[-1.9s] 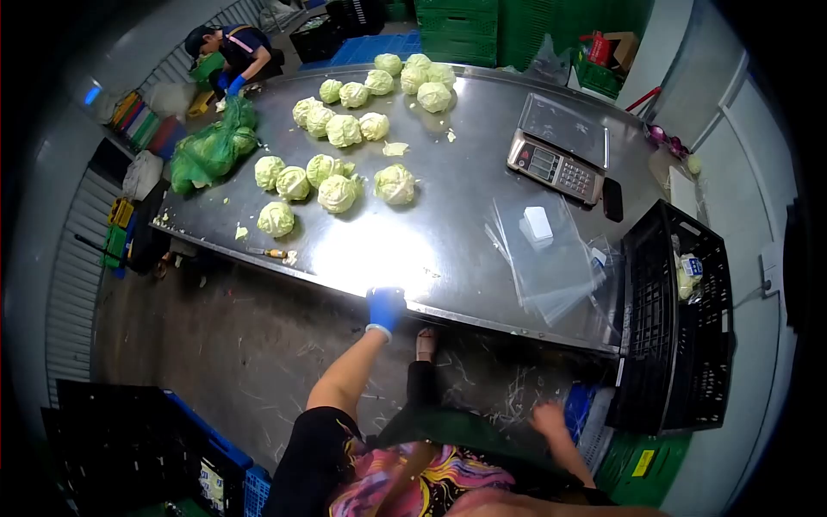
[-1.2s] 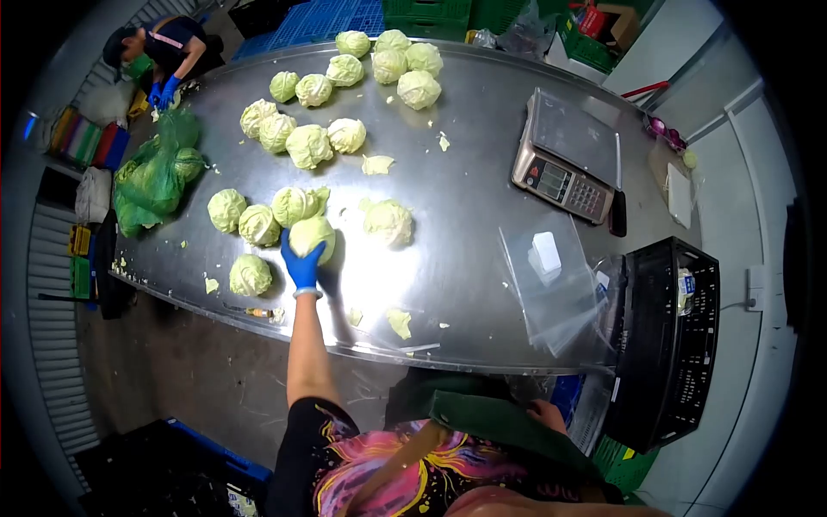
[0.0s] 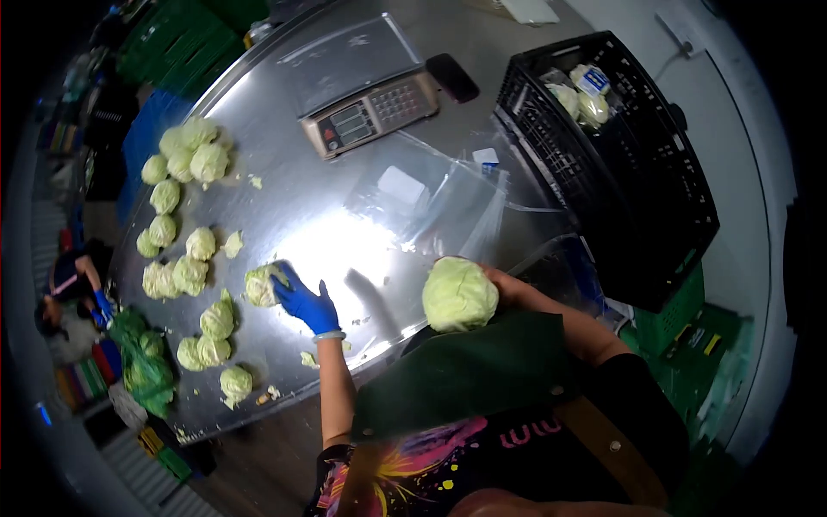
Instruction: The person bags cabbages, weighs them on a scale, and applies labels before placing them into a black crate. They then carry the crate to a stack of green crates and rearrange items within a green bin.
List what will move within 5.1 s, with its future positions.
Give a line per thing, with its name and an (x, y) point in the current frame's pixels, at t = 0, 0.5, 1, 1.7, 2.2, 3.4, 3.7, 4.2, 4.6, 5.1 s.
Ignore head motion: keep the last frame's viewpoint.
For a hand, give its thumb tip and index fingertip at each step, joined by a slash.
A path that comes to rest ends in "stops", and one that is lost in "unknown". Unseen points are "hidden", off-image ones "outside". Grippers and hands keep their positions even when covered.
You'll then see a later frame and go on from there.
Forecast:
pale green cabbage: (460, 295) (520, 269) (473, 252) (435, 272) (410, 263) (416, 304) (416, 304) (416, 304) (416, 304) (421, 316)
clear plastic bag with label: (413, 200) (427, 202) (433, 205) (421, 232) (401, 255) (426, 333) (437, 338) (443, 335) (437, 327) (416, 321)
left hand: (305, 283)/(281, 270) (456, 222)/(457, 219) (426, 242)/(432, 235) (409, 290)/(410, 256) (411, 304)/(412, 276) (423, 392)/(405, 373) (438, 395)/(419, 377) (443, 405)/(428, 389) (427, 378)/(429, 359) (376, 332)/(405, 332)
right hand: (483, 282)/(440, 270) (552, 256)/(520, 251) (502, 235)/(475, 236) (433, 272)/(444, 247) (432, 270)/(437, 240) (485, 363)/(468, 341) (451, 407)/(448, 398) (570, 336)/(561, 329) (478, 333)/(466, 329) (440, 323)/(432, 309)

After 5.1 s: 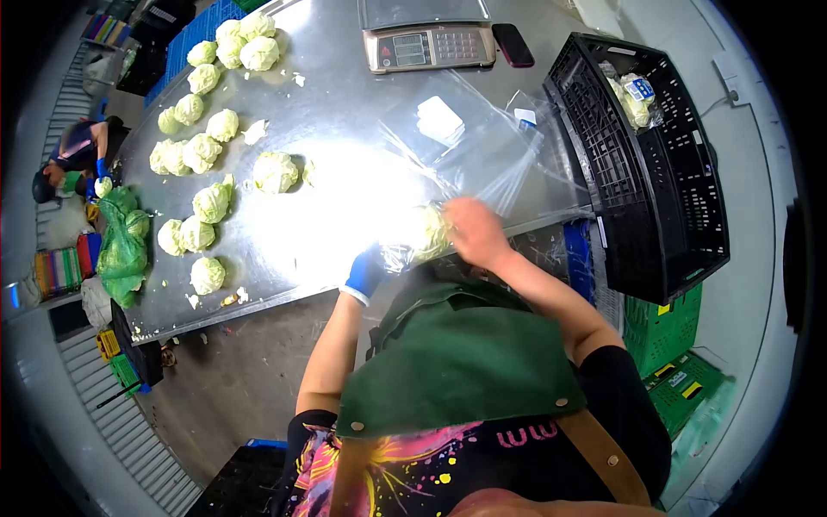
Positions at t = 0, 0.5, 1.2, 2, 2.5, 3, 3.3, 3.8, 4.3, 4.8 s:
pale green cabbage: (426, 233) (416, 237) (609, 115) (634, 83) (612, 54) (617, 59) (621, 65) (614, 94) (599, 89) (599, 89)
clear plastic bag with label: (420, 237) (411, 238) (610, 103) (637, 75) (618, 55) (621, 59) (622, 64) (614, 91) (598, 89) (598, 89)
bagged cabbage with blue label: (612, 85) (612, 85) (612, 85) (612, 85) (612, 85) (612, 85) (616, 92) (631, 91) (621, 90) (626, 87)
left hand: (376, 232)/(405, 244) (392, 226)/(390, 201) (608, 157)/(599, 106) (638, 52)/(633, 66) (605, 27)/(615, 38) (610, 30)/(619, 44) (618, 36)/(615, 48) (620, 82)/(614, 80) (615, 58)/(619, 50) (479, 169)/(475, 162)
right hand: (447, 237)/(443, 216) (425, 257)/(399, 224) (649, 125)/(624, 107) (672, 116)/(661, 98) (636, 88)/(646, 104) (654, 99)/(673, 98) (600, 84)/(604, 71) (636, 103)/(639, 87) (625, 103)/(636, 83) (631, 80)/(639, 66)

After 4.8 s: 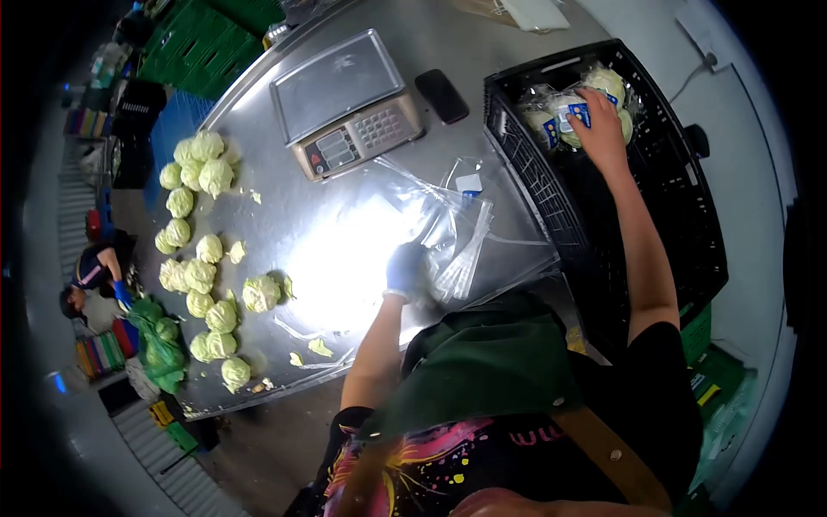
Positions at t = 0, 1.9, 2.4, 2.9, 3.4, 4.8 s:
pale green cabbage: (216, 177) (283, 220) (352, 314) (373, 305) (345, 306) (367, 343)
clear plastic bag with label: (413, 226) (308, 259) (306, 288) (337, 294) (340, 323) (373, 378)
left hand: (427, 260)/(423, 253) (312, 293)/(311, 277) (326, 321)/(313, 295) (356, 332)/(346, 306) (317, 338)/(312, 313) (373, 410)/(367, 392)
right hand: (569, 118)/(577, 92) (275, 200)/(265, 220) (342, 324)/(341, 290) (368, 317)/(371, 280) (355, 297)/(345, 285) (379, 434)/(378, 427)

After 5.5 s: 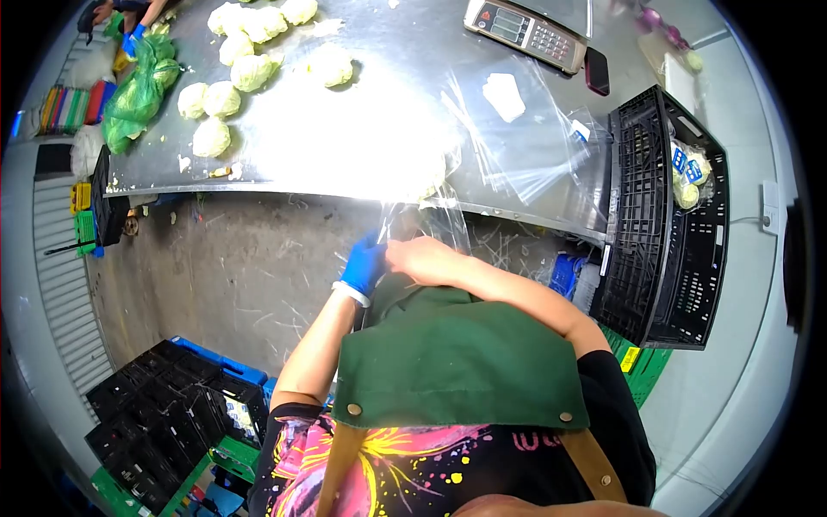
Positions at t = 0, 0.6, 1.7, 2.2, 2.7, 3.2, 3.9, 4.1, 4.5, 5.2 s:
pale green cabbage: (423, 171) (423, 171) (421, 165) (415, 159) (447, 128) (694, 172) (684, 226) stops
clear plastic bag with label: (425, 196) (427, 202) (424, 169) (412, 160) (447, 129) (694, 166) (685, 228) stops
clear plastic bag with label: hidden hidden hidden hidden hidden hidden (542, 128) (532, 117) (496, 86) (456, 76)
left hand: (387, 245)/(388, 228) (391, 249)/(391, 229) (374, 167)/(396, 184) (377, 161)/(375, 138) (406, 114)/(415, 122) (551, 110)/(553, 109) (532, 158)/(532, 148) (528, 138)/(529, 137) (450, 90)/(450, 90) (445, 113)/(447, 115)
right hand: (397, 270)/(397, 262) (417, 275)/(420, 268) (471, 145)/(462, 168) (424, 186)/(407, 148) (488, 105)/(461, 116) (721, 200)/(704, 166) (684, 236)/(683, 252) (691, 168)/(694, 163) (489, 131)/(488, 133) outside

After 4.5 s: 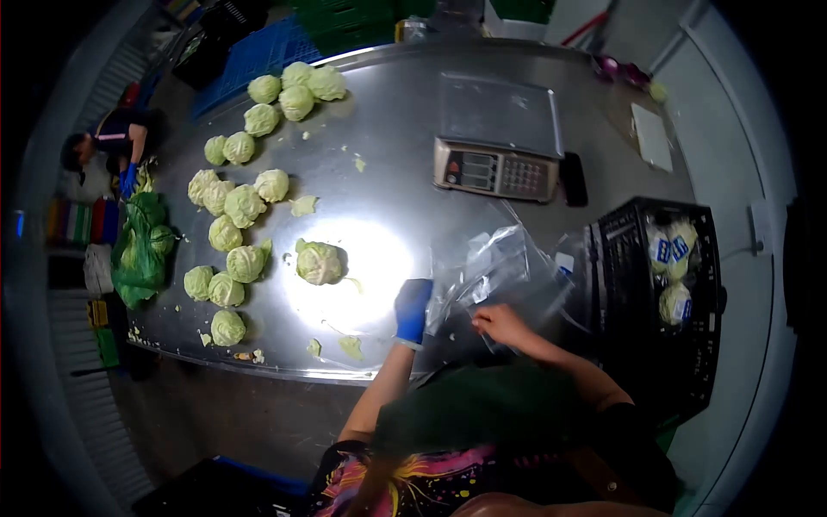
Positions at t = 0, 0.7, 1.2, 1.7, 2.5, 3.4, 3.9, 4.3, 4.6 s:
pale green cabbage: (326, 84) (326, 84) (339, 80) (413, 281) (468, 357) (445, 331) (432, 349) stops
clear plastic bag with label: (476, 271) (439, 255) (433, 256) (447, 253) (433, 306) (442, 318) (440, 362) (447, 390) (451, 392)
left hand: (433, 292)/(434, 289) (433, 307)/(436, 305) (423, 297)/(431, 298) (456, 323)/(457, 319) (433, 346)/(434, 334) (442, 384)/(467, 363) (396, 403)/(409, 388) (415, 429)/(399, 407) (427, 429)/(426, 414)
right hand: (475, 325)/(475, 322) (337, 116)/(341, 87) (331, 74)/(346, 66) (425, 253)/(400, 261) (489, 354)/(471, 341) (462, 350)/(478, 323) (481, 377)/(486, 372) (497, 424)/(497, 407) (435, 449)/(433, 440)

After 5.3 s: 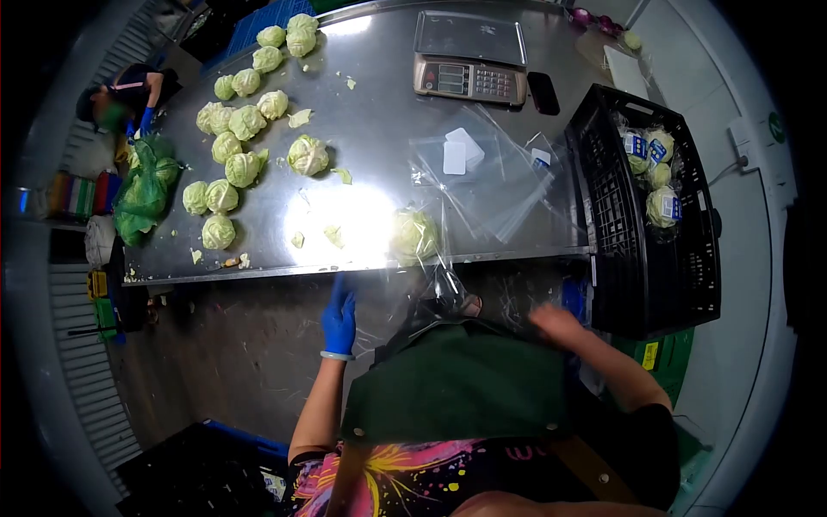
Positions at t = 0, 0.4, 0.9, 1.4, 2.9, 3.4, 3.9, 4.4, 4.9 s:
pale green cabbage: (412, 235) (412, 235) (408, 236) (403, 235) (635, 185) (637, 176) (637, 176) hidden hidden
clear plastic bag with label: (419, 261) (413, 255) (401, 234) (398, 230) (634, 188) (638, 175) (638, 175) hidden hidden
clear plastic bag with label: hidden hidden hidden hidden (484, 168) (473, 177) (450, 182) (413, 192) (385, 176)
left hand: (365, 303)/(345, 274) (382, 289)/(387, 276) (358, 244)/(383, 246) (384, 228)/(380, 211) (448, 150)/(432, 126) (477, 186)/(483, 170) (415, 183)/(409, 177) (375, 196)/(376, 188) (329, 166)/(332, 152)
right hand: (544, 338)/(533, 320) (449, 281)/(436, 272) (433, 216)/(435, 199) (402, 242)/(386, 208) (647, 189)/(659, 184) (505, 160)/(492, 166) (451, 176)/(449, 175) (380, 188)/(381, 185) (360, 159)/(358, 154)

